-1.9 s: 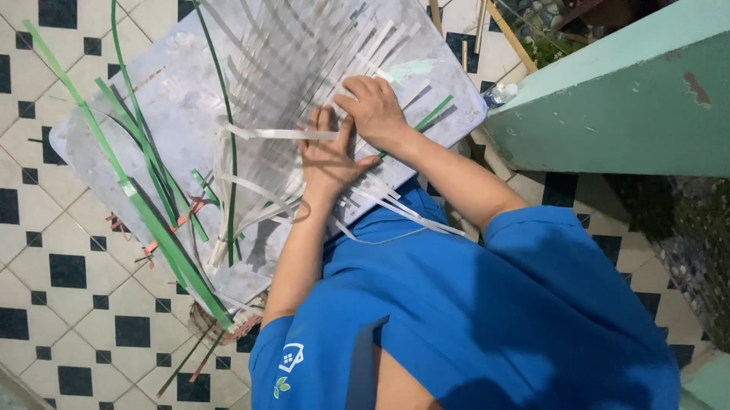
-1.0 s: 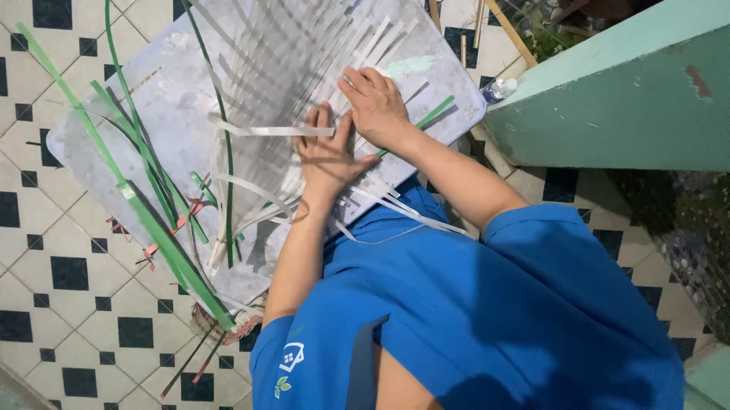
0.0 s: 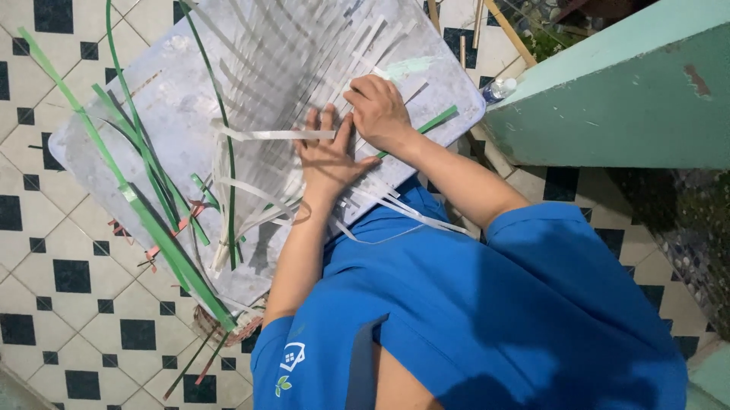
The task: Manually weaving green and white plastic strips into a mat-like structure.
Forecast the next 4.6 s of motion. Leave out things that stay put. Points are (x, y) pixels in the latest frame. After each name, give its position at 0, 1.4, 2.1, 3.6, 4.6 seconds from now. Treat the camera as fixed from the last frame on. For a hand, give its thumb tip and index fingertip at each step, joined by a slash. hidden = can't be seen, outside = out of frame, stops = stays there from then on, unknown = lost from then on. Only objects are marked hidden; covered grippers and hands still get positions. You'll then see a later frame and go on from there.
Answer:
right hand: (357, 108)/(348, 97) (359, 107)/(350, 95) (362, 107)/(352, 97) (386, 124)/(363, 104) (389, 125)/(362, 116)

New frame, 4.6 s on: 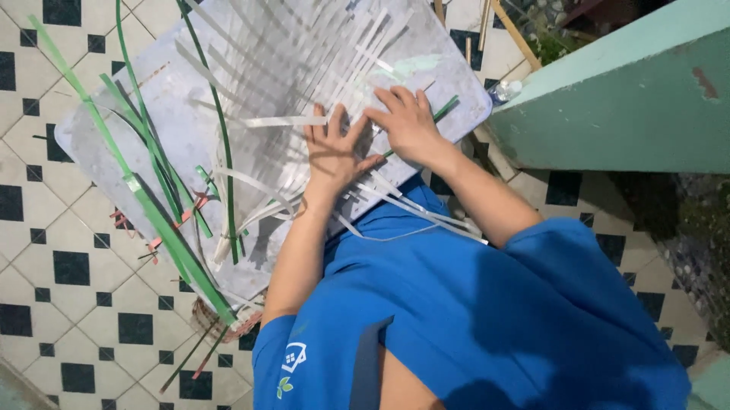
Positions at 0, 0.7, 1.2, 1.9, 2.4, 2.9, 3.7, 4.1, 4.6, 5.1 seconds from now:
left hand: (382, 160)/(364, 118) (388, 168)/(359, 124) (384, 169)/(355, 120) (362, 144)/(346, 115) (345, 146)/(338, 108) (340, 155)/(339, 112) (330, 149)/(346, 117) stops
right hand: (393, 122)/(366, 113) (391, 126)/(378, 121) (391, 129)/(380, 127) (383, 123)/(375, 120) (381, 130)/(376, 123) (381, 132)/(375, 123) (412, 120)/(407, 110) (418, 107)/(427, 102) (403, 83)/(413, 88) (393, 74)/(402, 78)

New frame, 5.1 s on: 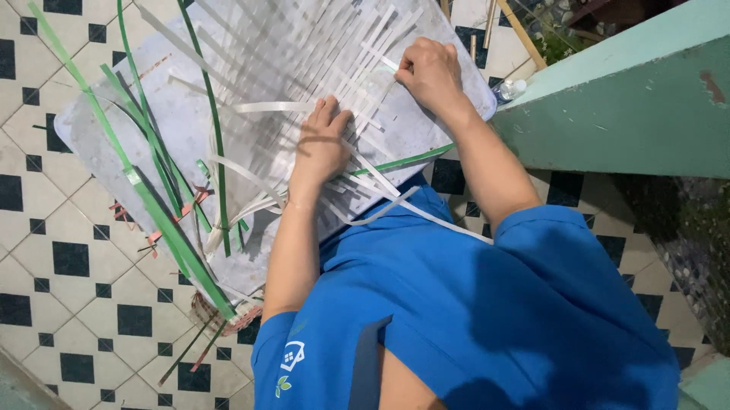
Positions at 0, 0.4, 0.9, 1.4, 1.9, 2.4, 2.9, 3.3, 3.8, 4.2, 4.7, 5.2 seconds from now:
left hand: (335, 145)/(351, 118) (367, 139)/(351, 119) (361, 134)/(350, 120) (360, 132)/(349, 122) (355, 127)/(364, 109) (349, 133)/(369, 114) (347, 136)/(369, 114) (352, 135)/(366, 126) (344, 137)/(366, 109) (351, 132)/(366, 109) (378, 151)/(358, 107) (364, 133)/(368, 116)
right hand: (398, 72)/(407, 76) (402, 73)/(409, 79) (400, 71)/(404, 67) (400, 71)/(403, 60) (380, 81)/(383, 78) (389, 74)/(362, 62) (374, 78)/(367, 80) (354, 89)/(360, 90) (407, 65)/(400, 53) (398, 63)/(397, 36) (402, 60)/(397, 51) (405, 61)/(407, 61)

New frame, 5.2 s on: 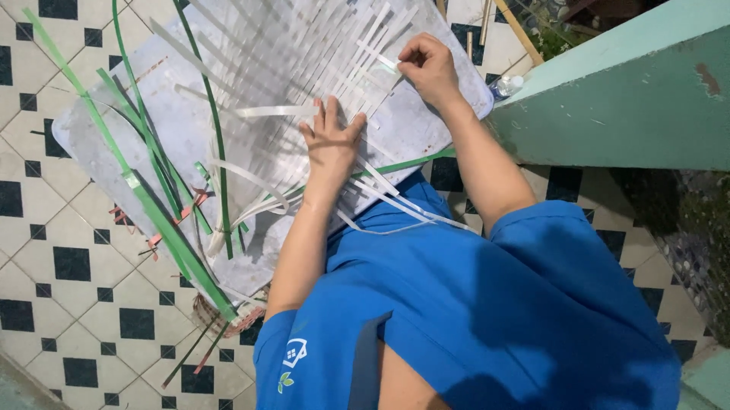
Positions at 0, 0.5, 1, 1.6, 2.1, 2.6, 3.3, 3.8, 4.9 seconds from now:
left hand: (361, 133)/(364, 116) (357, 128)/(357, 116) (359, 128)/(358, 112) (359, 141)/(356, 114) (354, 143)/(358, 112) (355, 143)/(357, 113) (356, 143)/(356, 112) (356, 142)/(357, 114) (331, 131)/(327, 111)
right hand: (399, 60)/(402, 61) (400, 61)/(409, 64) (406, 67)/(413, 68) (408, 77)/(409, 67) (403, 75)/(403, 69) (404, 74)/(403, 68) (405, 73)/(403, 68) (400, 74)/(396, 72) (408, 69)/(399, 54)

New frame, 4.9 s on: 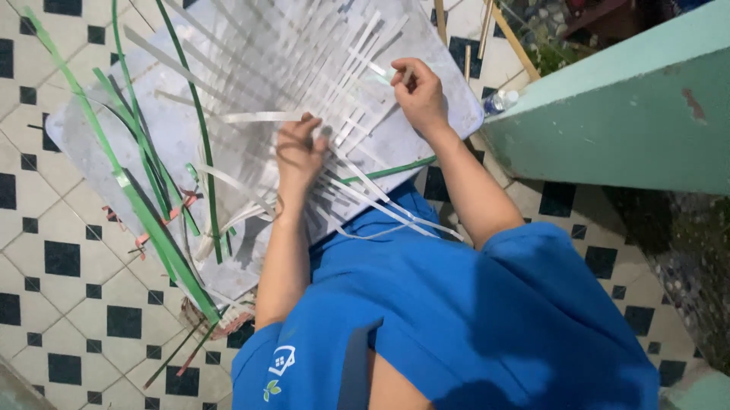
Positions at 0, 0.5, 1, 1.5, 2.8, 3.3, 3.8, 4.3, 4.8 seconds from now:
left hand: (322, 139)/(319, 120) (343, 153)/(328, 122) (340, 153)/(331, 131) (340, 154)/(336, 137) (345, 144)/(339, 144) (346, 140)/(334, 137) (346, 138)/(340, 123) (343, 134)/(339, 128) (343, 132)/(337, 129)
right hand: (401, 82)/(392, 67) (412, 95)/(408, 79) (374, 138)/(378, 143) (371, 140)/(371, 133) (362, 137)/(366, 133) stops

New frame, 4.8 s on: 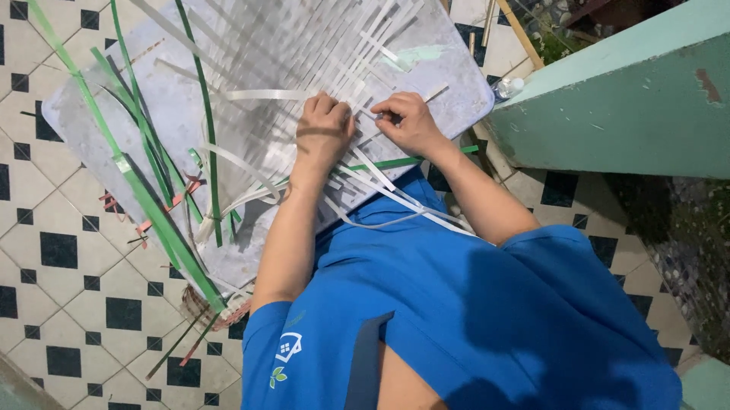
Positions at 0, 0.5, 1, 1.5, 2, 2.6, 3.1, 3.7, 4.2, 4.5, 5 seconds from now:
left hand: (350, 116)/(344, 113) (352, 119)/(342, 115) (340, 121)/(343, 114) (349, 128)/(345, 114) (357, 134)/(354, 100) (360, 131)/(360, 114) (367, 136)/(368, 130) (373, 145)/(369, 135) (371, 133)/(365, 131) (368, 141)/(365, 132) (359, 114)/(365, 107)
right hand: (373, 121)/(372, 113) (401, 131)/(395, 113) (387, 139)/(383, 127) (387, 138)/(383, 129) (390, 138)/(389, 125) (390, 136)/(392, 130) (389, 147)/(386, 142) (392, 151)/(386, 143) (411, 154)/(409, 152) (409, 121)/(406, 117) (400, 77)/(389, 88)

